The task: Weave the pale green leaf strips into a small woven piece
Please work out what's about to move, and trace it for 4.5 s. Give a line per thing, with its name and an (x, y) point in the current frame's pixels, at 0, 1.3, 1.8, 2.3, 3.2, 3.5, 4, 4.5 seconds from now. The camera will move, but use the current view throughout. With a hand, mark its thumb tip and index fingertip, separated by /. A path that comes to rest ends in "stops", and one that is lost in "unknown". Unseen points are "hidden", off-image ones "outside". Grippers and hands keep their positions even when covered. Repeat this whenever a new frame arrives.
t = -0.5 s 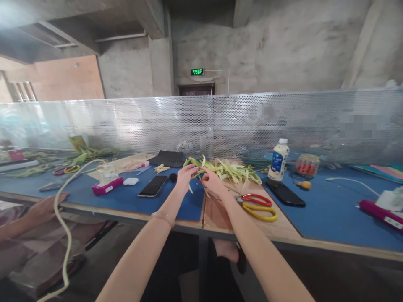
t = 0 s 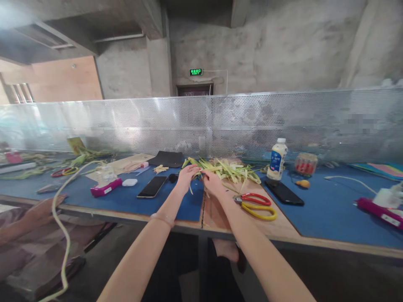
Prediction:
small woven piece of pale green leaf strips: (200, 174) (204, 174) (204, 173) (203, 176) (203, 175) (205, 175) (206, 176) (207, 177)
left hand: (200, 168)/(198, 165) (204, 172)/(203, 171) (202, 172)/(204, 171) (202, 171)/(201, 173) (201, 172)/(201, 173) (206, 176)/(204, 174) (207, 178)/(203, 173) (208, 181)/(207, 182)
right hand: (205, 175)/(199, 172) (207, 173)/(206, 173) (207, 173)/(205, 173) (206, 174)/(205, 174) (207, 171)/(205, 173) (206, 172)/(205, 172) (207, 173)/(206, 174) (207, 174)/(207, 177)

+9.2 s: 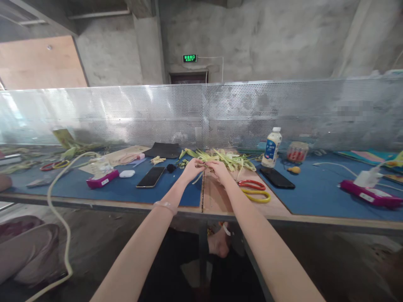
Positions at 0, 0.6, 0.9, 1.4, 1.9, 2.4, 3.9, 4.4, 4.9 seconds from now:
left hand: (206, 169)/(203, 164) (207, 170)/(204, 165) (203, 164)/(203, 166) (201, 160)/(203, 165) (206, 168)/(206, 168) (205, 166)/(202, 166) (201, 163)/(199, 163) (202, 164)/(199, 164) (204, 166)/(202, 166)
right hand: (206, 163)/(204, 164) (205, 163)/(204, 165) (208, 161)/(206, 161) (205, 164)/(205, 162) (208, 164)/(207, 161) (205, 166)/(203, 163) (243, 273)/(238, 266) unknown

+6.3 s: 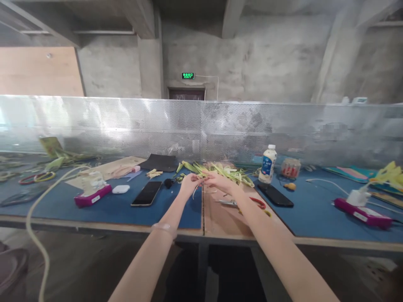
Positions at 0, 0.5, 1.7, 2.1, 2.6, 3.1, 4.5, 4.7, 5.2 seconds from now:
right hand: (205, 183)/(200, 171) (203, 184)/(199, 181) (205, 183)/(203, 178) (205, 183)/(202, 176) (206, 183)/(205, 180) (201, 189)/(203, 183) (204, 180)/(205, 181) (204, 181)/(205, 181) (207, 180)/(204, 174)

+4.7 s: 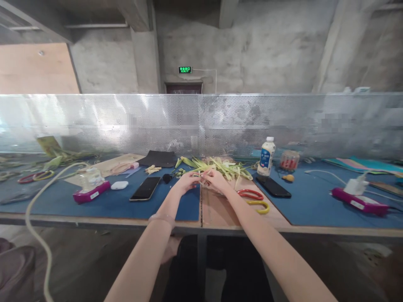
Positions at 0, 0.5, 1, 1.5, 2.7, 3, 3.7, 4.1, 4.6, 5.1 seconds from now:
right hand: (202, 175)/(204, 175) (205, 173)/(203, 169) (211, 169)/(203, 171) (208, 169)/(201, 173) (206, 178)/(204, 158) (208, 176)/(207, 157) (206, 170)/(205, 175) (209, 166)/(206, 167) (205, 173)/(204, 177) (202, 174)/(204, 178)

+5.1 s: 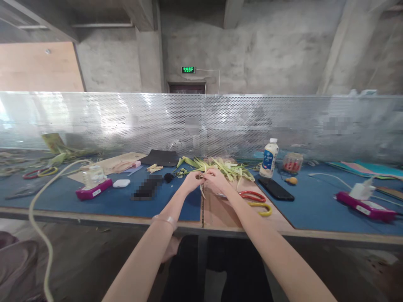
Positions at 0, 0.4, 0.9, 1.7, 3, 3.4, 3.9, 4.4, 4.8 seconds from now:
left hand: (205, 180)/(205, 180) (204, 180)/(206, 180) (203, 181)/(205, 181) (206, 183)/(206, 184) (196, 172)/(200, 171) (194, 172)/(197, 171) (195, 171)/(198, 171) (188, 170)/(190, 166) (193, 169)/(194, 166)
right hand: (203, 174)/(205, 179) (206, 176)/(208, 178) (205, 177)/(207, 178) (202, 178)/(205, 178) (208, 172)/(202, 169) (206, 173)/(201, 168) (209, 171)/(203, 168) (211, 171)/(204, 168) (217, 170)/(210, 166)

